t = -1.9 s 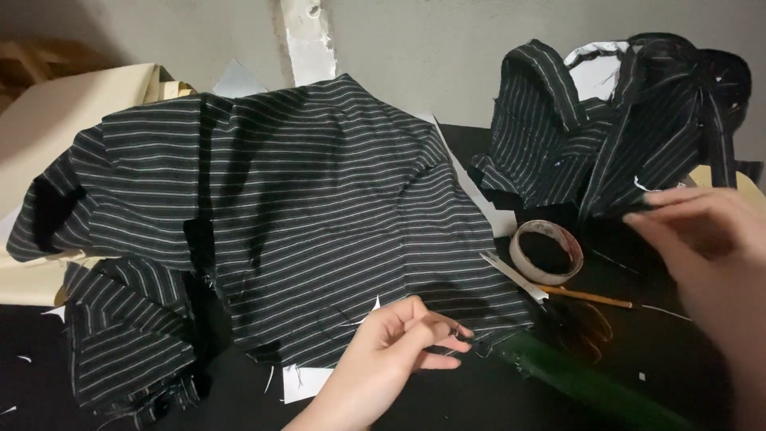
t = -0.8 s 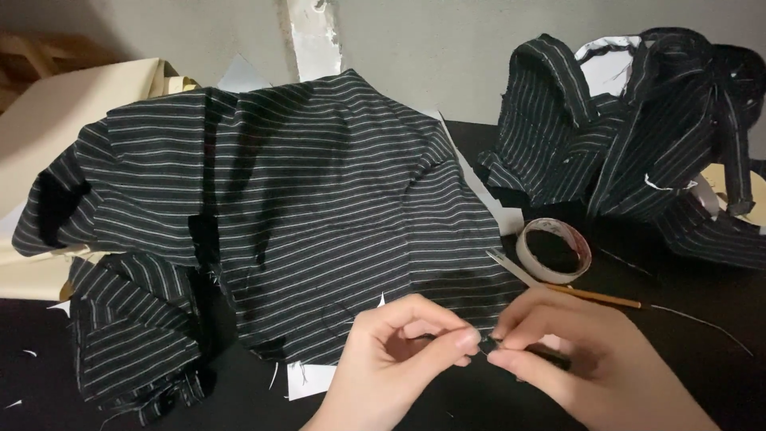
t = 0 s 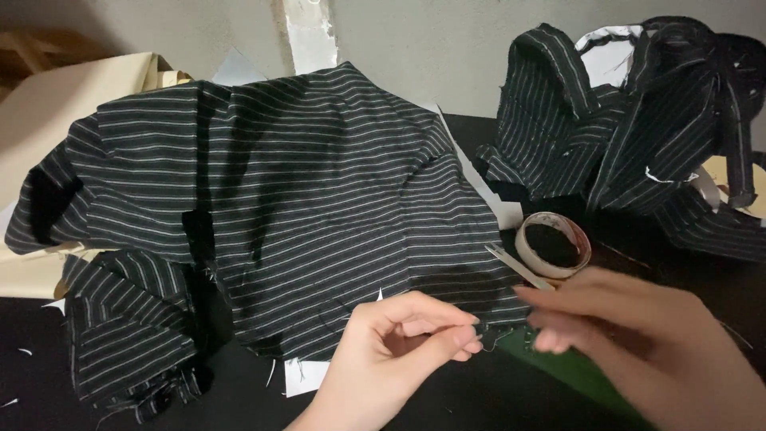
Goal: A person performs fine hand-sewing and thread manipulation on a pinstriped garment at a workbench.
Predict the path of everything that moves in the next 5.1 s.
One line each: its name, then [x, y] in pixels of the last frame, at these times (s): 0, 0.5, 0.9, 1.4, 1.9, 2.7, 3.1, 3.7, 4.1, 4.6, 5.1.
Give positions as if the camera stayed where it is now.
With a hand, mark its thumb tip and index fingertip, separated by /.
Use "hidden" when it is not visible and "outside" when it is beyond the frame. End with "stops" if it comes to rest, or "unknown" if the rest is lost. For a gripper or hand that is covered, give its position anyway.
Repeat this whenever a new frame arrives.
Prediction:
narrow pinstriped fabric strip: [500, 334] [484, 333] [489, 343] [502, 356] [504, 356] [502, 355] [504, 354] [499, 356] [492, 355] [486, 356] [476, 353]
sewing needle with black thread: [522, 299] [489, 342] [499, 351] [502, 362] [498, 363] [498, 360] [500, 359] [492, 359] [487, 356] [485, 361] [490, 385]
left hand: [472, 336]/[480, 327] [467, 337]/[476, 319] [470, 348]/[475, 329] [474, 357]/[473, 347] [472, 356]/[449, 348] [472, 355]/[443, 354] [474, 356]/[442, 362] [481, 354]/[443, 401] [474, 347]/[443, 408] [477, 354]/[446, 409] [462, 348]/[426, 397]
right hand: [549, 331]/[516, 284] [502, 351]/[517, 371] [516, 364]/[527, 379] [520, 372]/[541, 395] [513, 378]/[540, 401] [517, 370]/[533, 390] [521, 371]/[534, 391] [505, 372]/[498, 387] [493, 359]/[489, 372] [487, 353]/[482, 375] [501, 398]/[478, 341]

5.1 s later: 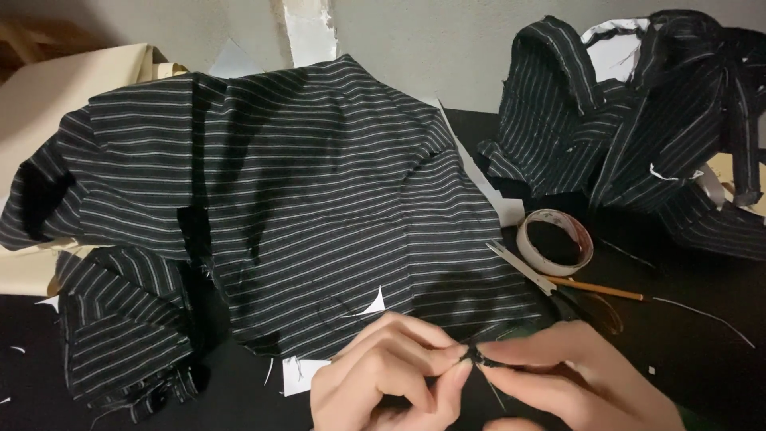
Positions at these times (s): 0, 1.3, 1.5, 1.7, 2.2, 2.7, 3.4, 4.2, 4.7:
narrow pinstriped fabric strip: [481, 358] [474, 358] [475, 359] [481, 363] [475, 364] [468, 363] [473, 360] [523, 366] [504, 359]
sewing needle with black thread: [494, 390] hidden hidden hidden hidden hidden hidden [528, 267] [485, 306]
left hand: [468, 355]/[430, 406] [464, 355]/[448, 387] [468, 359]/[453, 385] [470, 361]/[456, 389] [469, 362]/[456, 393] [470, 361]/[450, 392] [464, 361]/[452, 381] [466, 350]/[435, 350] [453, 322]/[424, 324]
right hand: [506, 404]/[482, 344] [468, 365]/[467, 381] [470, 364]/[468, 382] [477, 370]/[474, 386] [475, 373]/[473, 382] [473, 376]/[466, 379] [472, 380]/[469, 375] [539, 266]/[526, 292] [491, 304]/[484, 334]

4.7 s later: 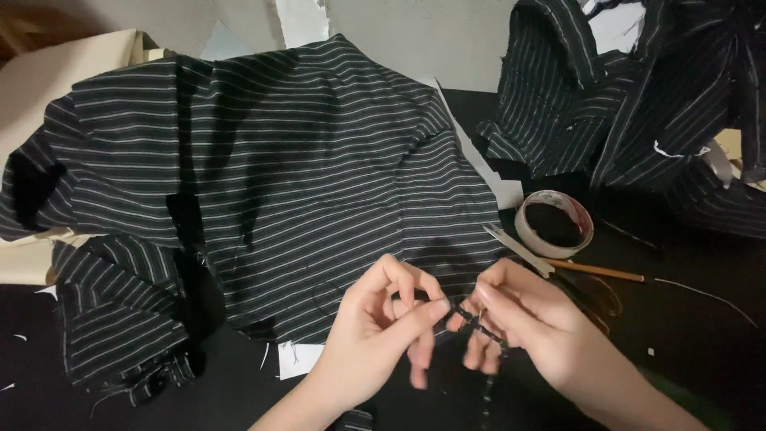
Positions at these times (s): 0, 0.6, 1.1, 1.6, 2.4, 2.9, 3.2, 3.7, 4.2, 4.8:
narrow pinstriped fabric strip: [493, 340] [534, 310] [547, 302] [574, 327] [575, 317] [577, 321] [579, 322] [573, 317] [579, 305] [609, 284]
sewing needle with black thread: [476, 287] [520, 251] [549, 251] [556, 264] [579, 241] [592, 242] [591, 244] [582, 250] [589, 233] [642, 213]
left hand: [441, 304]/[411, 306] [435, 287]/[430, 288] [440, 418]/[457, 394] [451, 424]/[490, 357] [380, 409]/[473, 386] [323, 365]/[454, 329] [364, 364]/[432, 260] [415, 374]/[418, 227] [443, 373]/[450, 293] [425, 314]/[435, 284]
right hand: [482, 285]/[474, 315] [527, 256]/[509, 285] [568, 240]/[572, 262] [573, 242]/[569, 268] [599, 219]/[581, 235] [610, 207]/[591, 228] [606, 211]/[587, 230] [592, 223]/[577, 233] [602, 205]/[590, 219] [654, 192]/[642, 203]

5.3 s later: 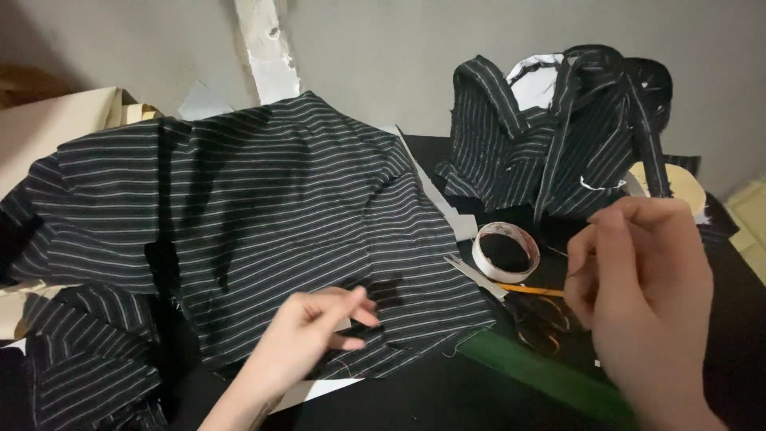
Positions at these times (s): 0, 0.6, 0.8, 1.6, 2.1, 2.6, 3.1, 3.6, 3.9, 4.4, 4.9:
narrow pinstriped fabric strip: [553, 326] [454, 361] [443, 354] [442, 364] [397, 335] [421, 345] [411, 342] [392, 328] [390, 327] [396, 321] [405, 333]
sewing needle with black thread: [589, 232] [474, 238] [458, 215] [441, 197] [433, 227] [424, 250] [416, 271] [409, 289] [398, 289] [408, 272] [403, 280]
left hand: [363, 290]/[382, 320] [420, 337]/[431, 333] [414, 329]/[423, 313] [411, 341]/[439, 328] [394, 341]/[393, 319] [353, 371]/[372, 327] [398, 330]/[352, 324] [371, 319]/[339, 310] [367, 316]/[340, 309] [357, 303]/[345, 316] [384, 334]/[397, 315]
right hand: [608, 212]/[601, 228] [488, 225]/[483, 247] [470, 206]/[466, 223] [446, 185]/[440, 208] [439, 232]/[429, 261] [455, 248]/[450, 255] [460, 352]/[430, 321] [382, 324]/[352, 296] [377, 297]/[350, 274] [413, 263]/[394, 249] [420, 279]/[411, 273]

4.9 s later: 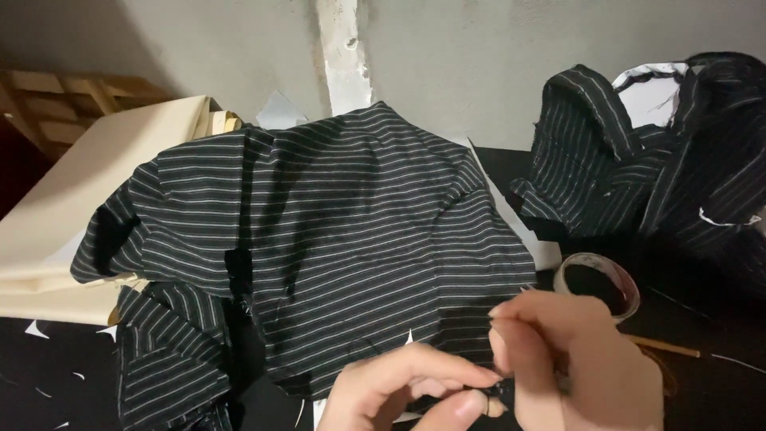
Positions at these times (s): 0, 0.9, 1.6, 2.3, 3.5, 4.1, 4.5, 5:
narrow pinstriped fabric strip: [500, 393] [516, 409] [491, 413] [441, 419] [479, 400] [480, 375] [475, 364] [454, 384]
sewing needle with black thread: [492, 323] hidden hidden [448, 398] [614, 301] [521, 318] [488, 326] [491, 358]
left hand: [482, 398]/[498, 375] [486, 413]/[498, 382] [450, 381]/[449, 368] [443, 392]/[437, 395] [462, 378]/[452, 396] [457, 358]/[460, 368] [450, 347]/[464, 360] [425, 346]/[436, 370]

